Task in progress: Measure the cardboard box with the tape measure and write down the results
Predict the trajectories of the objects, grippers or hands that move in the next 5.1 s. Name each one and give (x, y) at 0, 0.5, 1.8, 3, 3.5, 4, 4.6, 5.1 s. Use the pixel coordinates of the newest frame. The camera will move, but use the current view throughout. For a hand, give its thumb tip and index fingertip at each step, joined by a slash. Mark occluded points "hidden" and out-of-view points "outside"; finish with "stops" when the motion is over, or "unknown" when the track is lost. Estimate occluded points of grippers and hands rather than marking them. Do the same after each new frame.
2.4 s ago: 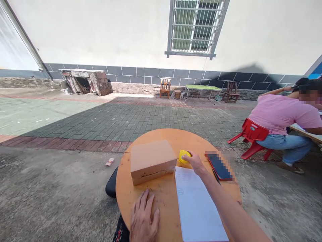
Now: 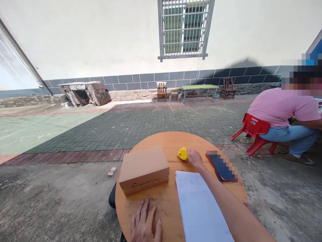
yellow tape measure: (183, 154) (180, 147) (150, 158) stops
black pen: (219, 177) (219, 177) (219, 177) (221, 199) outside (202, 223) (203, 187) (196, 185)
left hand: (154, 218)/(155, 206) (154, 219)/(155, 207) (146, 199)/(138, 185) (145, 202)/(146, 194) outside outside (184, 205)/(190, 203) (183, 205)/(188, 203)
right hand: (184, 151)/(186, 152) (182, 145)/(180, 150) (166, 169)/(163, 164) (226, 209)/(224, 211) unknown

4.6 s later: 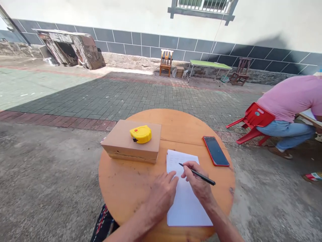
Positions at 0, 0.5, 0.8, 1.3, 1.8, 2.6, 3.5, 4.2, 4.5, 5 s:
black pen: (198, 174) (190, 169) (188, 169) (206, 164) (187, 167) stops
right hand: (185, 166)/(183, 168) (180, 164)/(180, 169) (180, 164)/(179, 168) (193, 158)/(193, 161) (179, 164)/(178, 168) stops

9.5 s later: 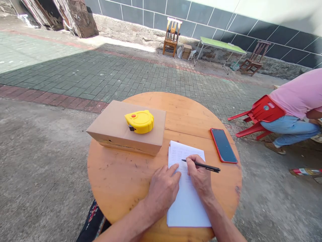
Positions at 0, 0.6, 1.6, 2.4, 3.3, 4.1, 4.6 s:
black pen: (202, 165) (201, 165) (207, 172) (214, 179) (233, 186) (227, 180) (230, 183)
left hand: (174, 179)/(180, 177) (174, 178)/(180, 177) (175, 179)/(179, 180) (174, 176)/(180, 178) (170, 176)/(177, 171) (170, 176)/(176, 176) (169, 176)/(176, 177)
right hand: (188, 158)/(187, 163) (188, 159)/(187, 164) (203, 163)/(197, 154) (205, 174)/(206, 178) (219, 175)/(215, 170) (218, 174)/(212, 166) (212, 174)/(208, 171)

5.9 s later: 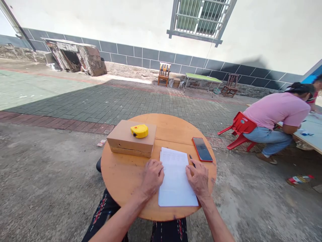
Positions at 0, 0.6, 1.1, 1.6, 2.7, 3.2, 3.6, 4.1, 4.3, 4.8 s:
yellow tape measure: (140, 131) (140, 131) (139, 130) (136, 137) hidden hidden hidden (175, 224) (171, 232) (157, 234)
brown cardboard box: (132, 138) (132, 138) (132, 138) (132, 138) (132, 138) (123, 154) (122, 161) (126, 154) stops
left hand: (161, 169)/(165, 171) (158, 167)/(163, 167) (141, 136)/(136, 123) (141, 144)/(132, 127) (143, 171)/(140, 148) (117, 179)/(119, 166) (132, 167)/(130, 151) (140, 209)/(146, 202) (144, 231)/(153, 209) (143, 226)/(149, 223)

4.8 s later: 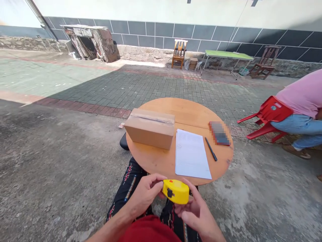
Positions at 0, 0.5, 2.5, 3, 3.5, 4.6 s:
yellow tape measure: (176, 192) (173, 197) (195, 131) (196, 131) (195, 132) (163, 147)
left hand: (166, 184)/(170, 183) (162, 186)/(164, 188) (129, 119)/(130, 120) (130, 118)/(131, 119) (132, 118)/(135, 119) (164, 106)/(163, 105)
right hand: (183, 208)/(181, 180) (175, 208)/(177, 190) (196, 136)/(198, 129) (196, 137)/(198, 131) unknown

